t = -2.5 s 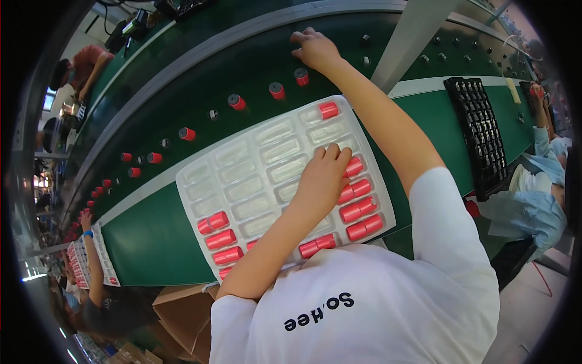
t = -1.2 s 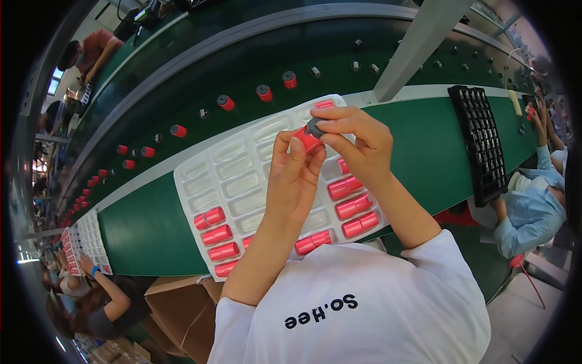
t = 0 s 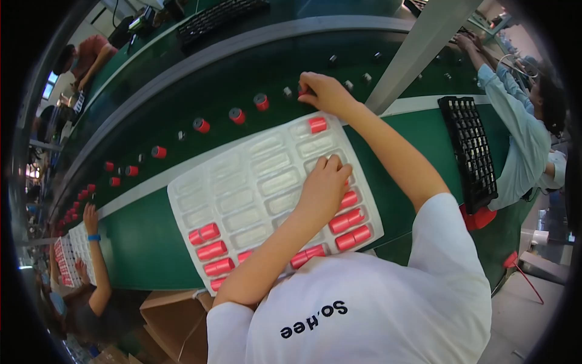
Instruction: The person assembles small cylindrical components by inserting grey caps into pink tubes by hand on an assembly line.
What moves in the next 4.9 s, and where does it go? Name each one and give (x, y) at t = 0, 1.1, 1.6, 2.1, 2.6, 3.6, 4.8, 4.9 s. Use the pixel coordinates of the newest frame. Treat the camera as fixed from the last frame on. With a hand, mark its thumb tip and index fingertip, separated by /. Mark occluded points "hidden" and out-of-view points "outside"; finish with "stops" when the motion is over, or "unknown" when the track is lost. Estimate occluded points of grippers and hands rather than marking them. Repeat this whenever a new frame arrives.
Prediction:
pink tube: (303, 91) (195, 141) stops
pink tube: hidden (282, 164) (273, 166) (275, 184) (282, 189) (317, 80) (266, 100) (266, 100)
grey cap: hidden (286, 146) (292, 139) (276, 167) (285, 178) (317, 73) (265, 95) (265, 95)
pink tube: (349, 198) (349, 198) (349, 198) (349, 198) (347, 199) (343, 201) (281, 174) (282, 176)
grey cap: (367, 77) (367, 77) (367, 77) (367, 77) (367, 77) (367, 77) (282, 141) (278, 149)
left hand: (344, 187)/(347, 172) (258, 155)/(279, 151) (260, 159)/(278, 143) (261, 160)/(286, 168) (270, 168)/(285, 174) (340, 207)/(340, 190) (267, 170)/(293, 162) (267, 171)/(295, 165)
right hand: (302, 93)/(308, 86) (294, 150)/(306, 141) (304, 141)/(307, 127) (289, 168)/(284, 161) (293, 184)/(292, 177) (315, 77)/(319, 71) (296, 143)/(295, 126) (295, 149)/(291, 133)

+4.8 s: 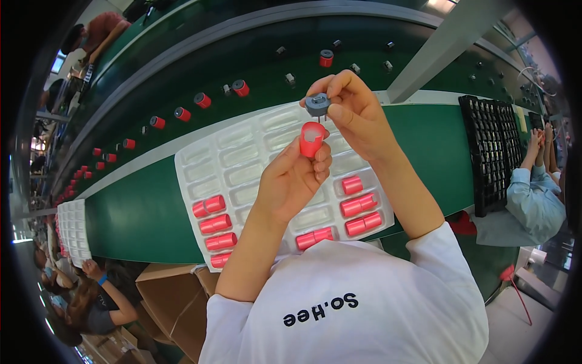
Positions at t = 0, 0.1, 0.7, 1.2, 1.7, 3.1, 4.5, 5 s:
pink tube: (311, 139) (312, 141) (310, 155) (344, 59) hidden (285, 66) stops
grey cap: (316, 105) (312, 112) (311, 139) hidden hidden (283, 60) stops
pink tube: (352, 185) (352, 185) (352, 185) (357, 186) (323, 152) (270, 147) (325, 58) (342, 58)
grey cap: (355, 68) (355, 68) (355, 68) (355, 68) (330, 69) (279, 139) (325, 47) (341, 52)
grey cap: (388, 66) (388, 66) (388, 66) (388, 66) (388, 66) (388, 66) (388, 66) (368, 79)
left hand: (293, 137)/(321, 132) (293, 137)/(323, 135) (293, 146)/(316, 148) (354, 196)/(355, 179) (326, 160)/(324, 147) (303, 148)/(294, 137) (347, 153)/(336, 135) (362, 212)/(367, 191)
right hand: (331, 109)/(329, 94) (329, 115)/(325, 99) (319, 156)/(316, 141) (342, 58)/(345, 55) (330, 77)/(328, 69) (325, 144)/(323, 138) (330, 61)/(334, 55) (300, 72)/(304, 63)

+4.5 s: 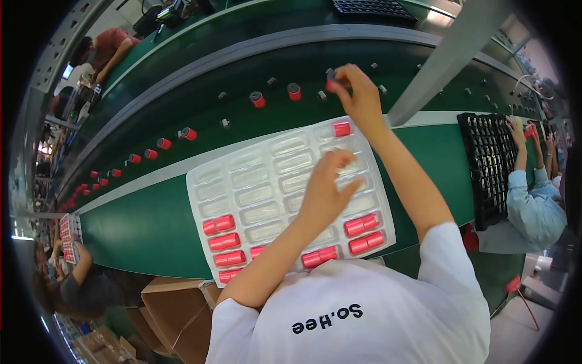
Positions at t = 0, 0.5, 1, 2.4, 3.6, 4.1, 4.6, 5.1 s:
pink tube: (332, 86) (284, 94) stops
grey cap: (332, 76) (282, 89) stops
pink tube: (370, 221) (377, 221) (365, 188) hidden (335, 101) stops
grey cap: (322, 95) (339, 107) (355, 119) hidden (335, 95) stops
pink tube: (354, 227) (354, 227) (354, 227) (360, 225) (308, 168) (326, 148) (319, 135) (309, 119)
grey cap: (382, 89) (382, 89) hidden (352, 91) (312, 153) (328, 137) (319, 125) (309, 111)
pink tube: (342, 129) (342, 129) (342, 129) (342, 129) (342, 129) (342, 129) (347, 130) (288, 130)
grey cap: (374, 66) (374, 66) (374, 66) (374, 66) (374, 66) (374, 66) (374, 66) (297, 84)
left hand: (352, 175)/(341, 158) (367, 231)/(371, 211) (362, 199)/(360, 185) (362, 219)/(361, 200) (287, 163)/(302, 156) (323, 156)/(319, 148) (344, 138)/(346, 121) (269, 124)/(282, 120)
right hand: (335, 87)/(340, 81) (307, 97)/(311, 88) (355, 121)/(358, 116) (353, 96)/(357, 93) (319, 164)/(317, 149) (333, 147)/(332, 129) (319, 75)/(320, 68) (296, 84)/(292, 78)

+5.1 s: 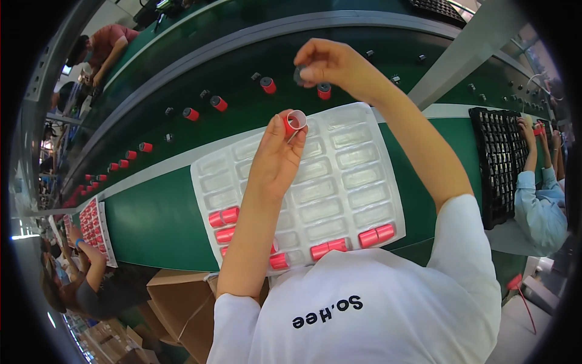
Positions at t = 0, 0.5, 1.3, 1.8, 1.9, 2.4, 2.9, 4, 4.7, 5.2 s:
pink tube: (300, 115) (280, 99) stops
grey cap: (300, 108) (277, 94) stops
pink tube: (293, 122) (295, 136) (298, 152) (294, 153) (294, 152) (300, 156) (304, 153) (366, 83) stops
grey cap: (301, 76) (310, 141) (304, 138) (305, 143) (305, 143) (311, 145) (321, 143) (363, 76) stops
pink tube: (385, 232) (385, 232) (385, 232) (385, 232) (385, 232) (385, 232) (385, 232) (388, 238) (355, 178) (332, 167)
grey cap: (396, 80) (396, 80) (396, 80) (396, 80) (396, 80) (396, 80) (396, 80) hidden (365, 107) (341, 148)
left hand: (273, 116)/(286, 111) (278, 125)/(290, 113) (314, 152)/(286, 124) (309, 152)/(297, 128) (310, 150)/(298, 128) (321, 159)/(309, 138) (320, 156)/(307, 137) (377, 245)/(388, 229) (354, 190)/(354, 173) (310, 161)/(330, 151)
right hand: (300, 74)/(297, 68) (316, 145)/(321, 131) (314, 141)/(312, 126) (311, 150)/(310, 140) (313, 149)/(312, 139) (319, 148)/(319, 137) (329, 151)/(325, 135) (324, 84)/(325, 78) (367, 98)/(359, 93) (344, 153)/(336, 138)

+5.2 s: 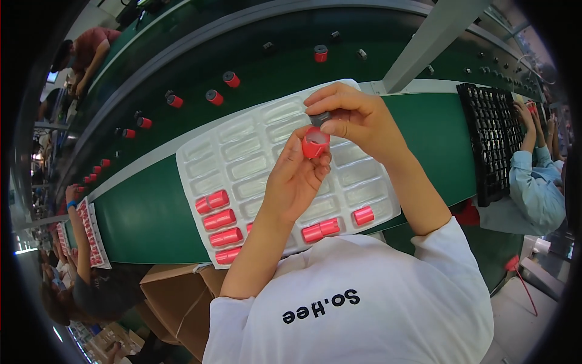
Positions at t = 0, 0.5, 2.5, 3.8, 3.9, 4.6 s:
pink tube: (316, 144) (305, 143) (300, 48) stops
grey cap: (319, 116) (313, 119) (299, 41) stops
pink tube: (363, 216) (363, 216) (293, 140) (306, 69) stops
grey cap: (362, 54) (362, 54) (290, 122) (305, 62) stops
pink tube: (329, 227) (329, 227) (329, 227) (344, 212) (322, 173) (293, 149)
grey cap: hidden hidden (374, 58) (346, 58) (330, 72) (296, 124)
left hand: (291, 138)/(313, 128) (283, 140)/(305, 125) (271, 134)/(294, 127) (336, 220)/(335, 214) (322, 178)/(318, 171) (303, 156)/(286, 135)
right hand: (326, 126)/(316, 112) (321, 134)/(315, 118) (304, 128)/(298, 118) (343, 64)/(345, 54) (328, 73)/(329, 63) (306, 136)/(317, 122)

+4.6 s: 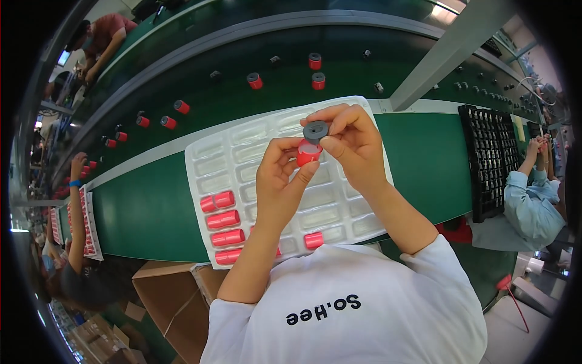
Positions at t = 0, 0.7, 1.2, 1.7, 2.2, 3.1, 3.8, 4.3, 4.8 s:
pink tube: (308, 154) (314, 161) (317, 123) hidden hidden (315, 80) stops
grey cap: (316, 130) (321, 147) (323, 113) (315, 96) (303, 75) stops
pink tube: (314, 240) (314, 240) (314, 240) (316, 242) (289, 159) (291, 159) (288, 156) (307, 123) (336, 78)
grey cap: (367, 54) (367, 54) (367, 54) (334, 76) (304, 97) (294, 142) (299, 144) (314, 112) (337, 71)
grey cap: hidden hidden hidden hidden hidden (382, 83) (382, 83) (382, 83) (345, 97)
left hand: (317, 162)/(302, 141) (326, 167)/(312, 147) (325, 161)/(310, 141) (317, 248)/(318, 243) (272, 156)/(287, 151) (269, 153)/(283, 149) (300, 163)/(284, 150) (300, 159)/(281, 139) (225, 209)/(223, 194)
right hand: (324, 142)/(335, 130) (327, 154)/(327, 143) (329, 124)/(330, 114) (336, 51)/(346, 44) (312, 99)/(317, 92) (318, 135)/(300, 131) (304, 158)/(297, 137) (318, 120)/(314, 108) (369, 84)/(368, 72)

